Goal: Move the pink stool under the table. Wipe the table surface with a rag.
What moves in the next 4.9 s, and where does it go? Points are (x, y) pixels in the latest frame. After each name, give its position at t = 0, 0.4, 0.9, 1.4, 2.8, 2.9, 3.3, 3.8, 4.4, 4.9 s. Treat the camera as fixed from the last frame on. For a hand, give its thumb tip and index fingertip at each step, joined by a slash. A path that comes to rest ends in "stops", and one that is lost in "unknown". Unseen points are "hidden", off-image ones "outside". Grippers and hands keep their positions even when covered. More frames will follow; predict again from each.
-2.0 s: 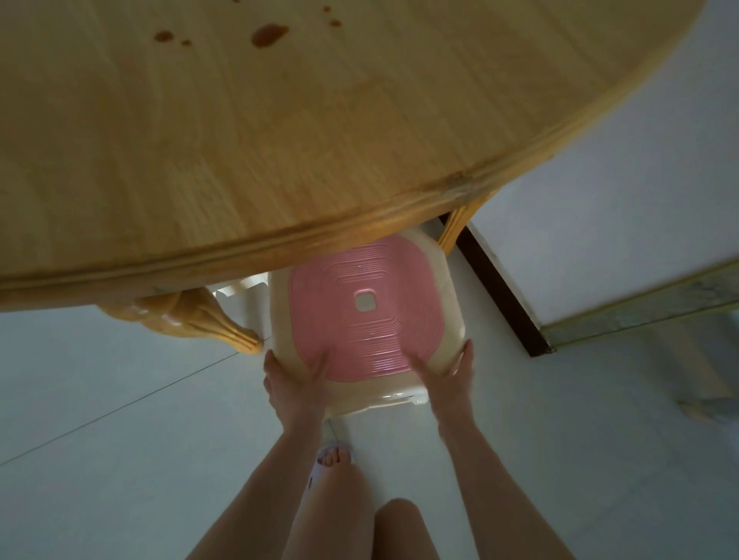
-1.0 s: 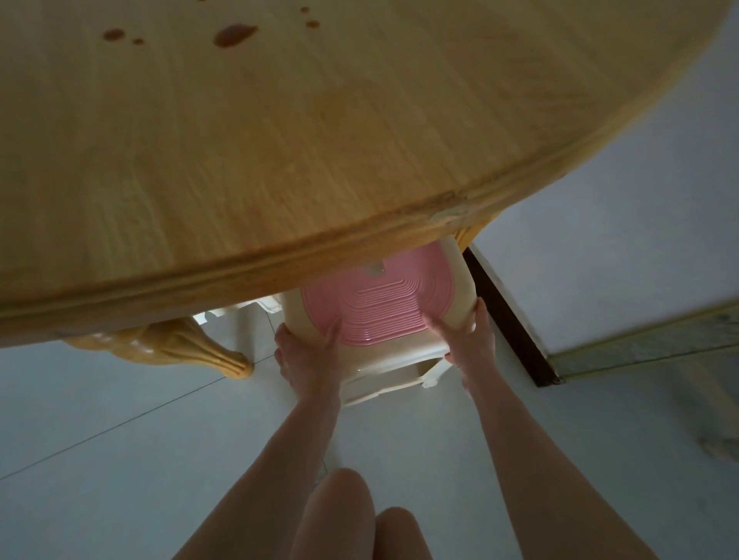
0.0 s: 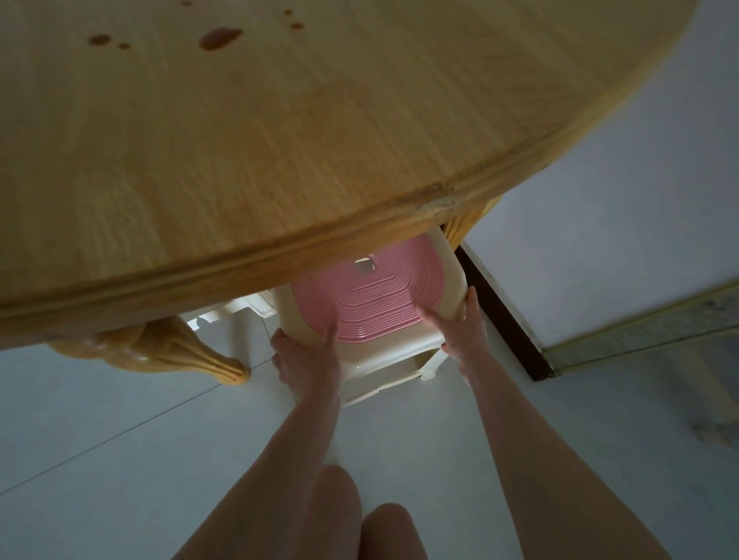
pink and cream plastic stool: (369, 293) (369, 294) (368, 295) (372, 314) (372, 314) hidden hidden hidden hidden hidden
left hand: (338, 314)/(284, 326) (341, 316)/(284, 326) (339, 328)/(280, 328) (345, 341)/(266, 330) unknown
right hand: (414, 304)/(459, 285) (414, 306)/(462, 287) (417, 313)/(465, 287) (456, 335)/(499, 305) unknown

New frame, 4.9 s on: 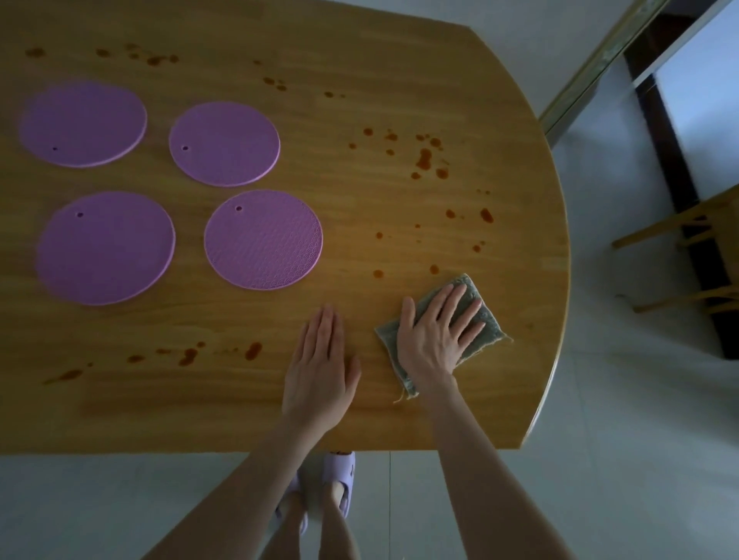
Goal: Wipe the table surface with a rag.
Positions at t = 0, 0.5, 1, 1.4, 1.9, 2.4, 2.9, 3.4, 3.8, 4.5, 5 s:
grey-green folded rag: (440, 334) (424, 293) (427, 301) (405, 289) (406, 321) (411, 332) (352, 347) (271, 373) (264, 376) (225, 350) (123, 390)
left hand: (358, 350)/(332, 319) (358, 349)/(336, 315) (360, 351)/(336, 317) (363, 357)/(327, 315) (357, 367)/(321, 323) (334, 387)/(304, 345) (210, 431)/(196, 391) (193, 435)/(188, 395) (180, 442)/(182, 404) (62, 418)/(14, 365) outside
right hand: (410, 299)/(454, 285) (390, 271)/(413, 240) (383, 276)/(420, 250) (352, 279)/(377, 238) (359, 316)/(372, 275) (368, 324)/(383, 284) (293, 332)/(322, 291) (195, 368)/(225, 318) (190, 366)/(218, 320) (146, 340)/(182, 295) (17, 384)/(61, 333)

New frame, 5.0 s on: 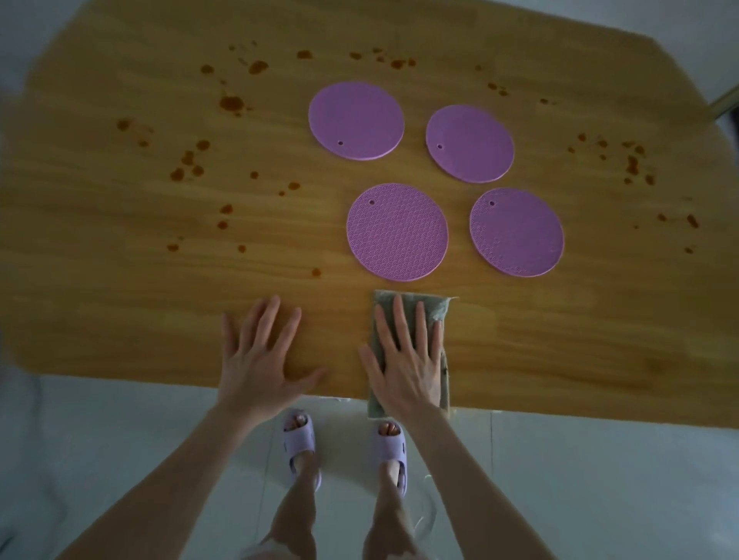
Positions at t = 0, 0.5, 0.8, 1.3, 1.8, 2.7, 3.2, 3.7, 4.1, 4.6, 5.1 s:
grey-green folded rag: (410, 354) (410, 355) (406, 347) (413, 347) (310, 315) (225, 256) (215, 253) (207, 243) (207, 236) (223, 195) (217, 170)
left hand: (326, 363)/(293, 313) (325, 363)/(294, 311) (325, 364)/(295, 310) (313, 354)/(283, 313) (217, 325)/(193, 292) (153, 275)/(136, 241) (144, 279)/(133, 245) (124, 271)/(109, 241) (128, 253)/(113, 227) (143, 216)/(121, 189) (141, 212)/(123, 191)
right hand: (366, 341)/(385, 302) (375, 341)/(394, 304) (365, 333)/(386, 297) (380, 327)/(406, 294) (269, 291)/(303, 260) (180, 239)/(210, 206) (173, 244)/(192, 211) (167, 239)/(183, 205) (166, 232)/(184, 199) (186, 190)/(201, 160) (176, 159)/(197, 133)

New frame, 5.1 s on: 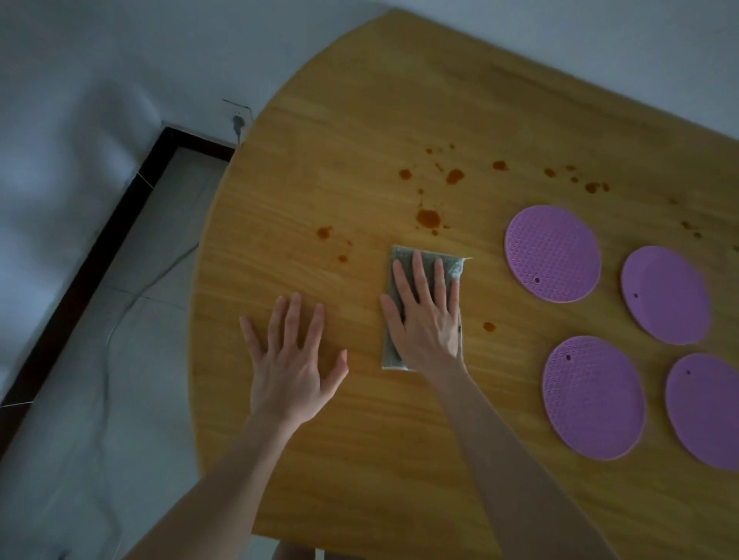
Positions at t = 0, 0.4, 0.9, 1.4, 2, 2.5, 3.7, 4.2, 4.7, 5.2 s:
grey-green folded rag: (424, 309) (420, 323) (485, 335) (473, 330) (404, 286) (360, 244) (445, 231) (442, 193) (440, 187) (431, 195)
left hand: (345, 350)/(316, 310) (344, 351)/(314, 312) (345, 349)/(314, 308) (345, 350)/(314, 309) (343, 352)/(316, 314) (303, 286)/(272, 254) (380, 232)/(358, 201) (381, 234)/(358, 208) stops
right hand: (386, 294)/(400, 258) (382, 313)/(390, 274) (453, 311)/(477, 279) (436, 308)/(459, 274) (361, 274)/(381, 238) (318, 233)/(330, 201) (414, 215)/(429, 186) (409, 175)/(422, 150) (407, 169)/(419, 144) (395, 173)/(411, 149)

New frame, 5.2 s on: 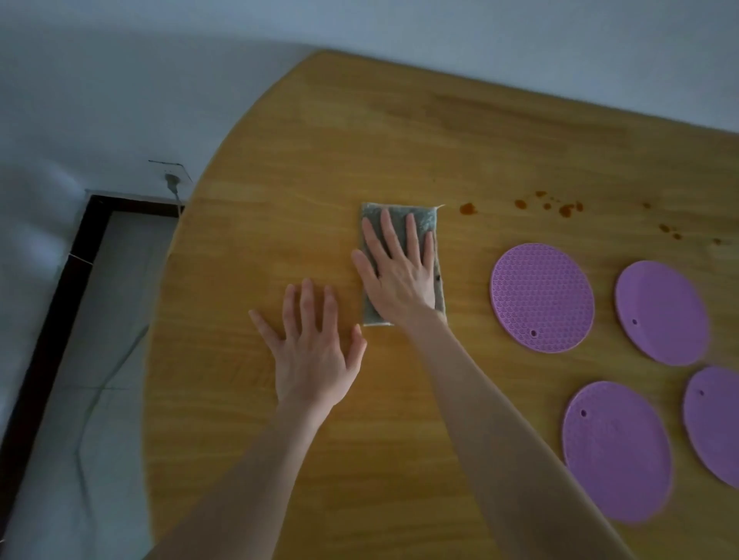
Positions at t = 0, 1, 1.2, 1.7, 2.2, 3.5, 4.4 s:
grey-green folded rag: (402, 264) (450, 223) (462, 194) (466, 191) (555, 191) (600, 217) (602, 221)
left hand: (356, 327)/(324, 295) (420, 275)/(385, 249) (423, 275)/(385, 248) (426, 277)/(386, 251) (509, 255)/(462, 229) stops
right hand: (357, 251)/(369, 214) (421, 208)/(426, 178) (430, 173)/(442, 148) (432, 184)/(437, 152) (528, 177)/(534, 152) (571, 200)/(584, 176) (573, 209)/(584, 180)

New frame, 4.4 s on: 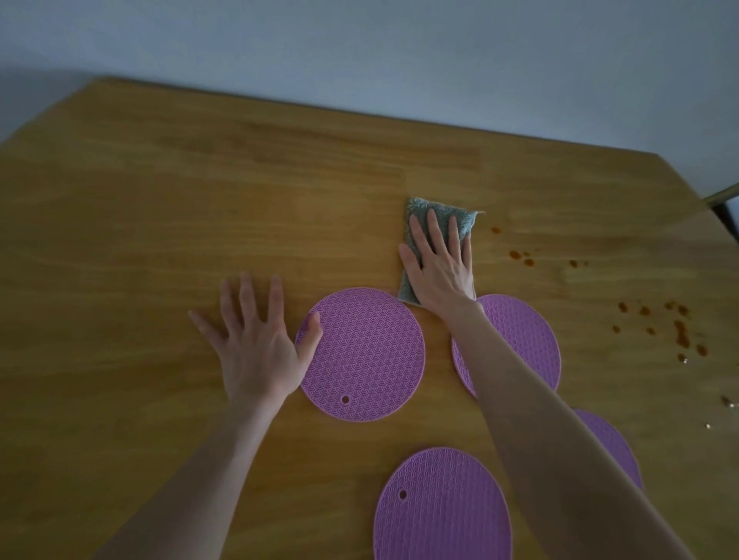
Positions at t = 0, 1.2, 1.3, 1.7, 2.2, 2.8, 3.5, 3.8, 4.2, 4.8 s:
grey-green folded rag: (438, 255) (497, 244) (514, 242) (556, 262) (616, 313) (635, 342) (687, 362) (681, 342) (689, 353) (726, 368)
left hand: (317, 313)/(272, 283) (484, 327)/(431, 296) (484, 327)/(431, 299) (487, 328)/(432, 298) (495, 333)/(436, 297) (602, 386)/(554, 349) (604, 387)/(554, 349) (609, 388)/(553, 350) (651, 404)/(611, 371) (661, 423)/(614, 390)
right hand: (403, 244)/(417, 211) (462, 238)/(469, 206) (485, 230)/(492, 198) (530, 253)/(532, 222) (590, 304)/(593, 270) (609, 325)/(615, 293) (660, 344)/(669, 315) (655, 329)/(657, 296) (665, 341)/(662, 307) (698, 360)/(697, 324)

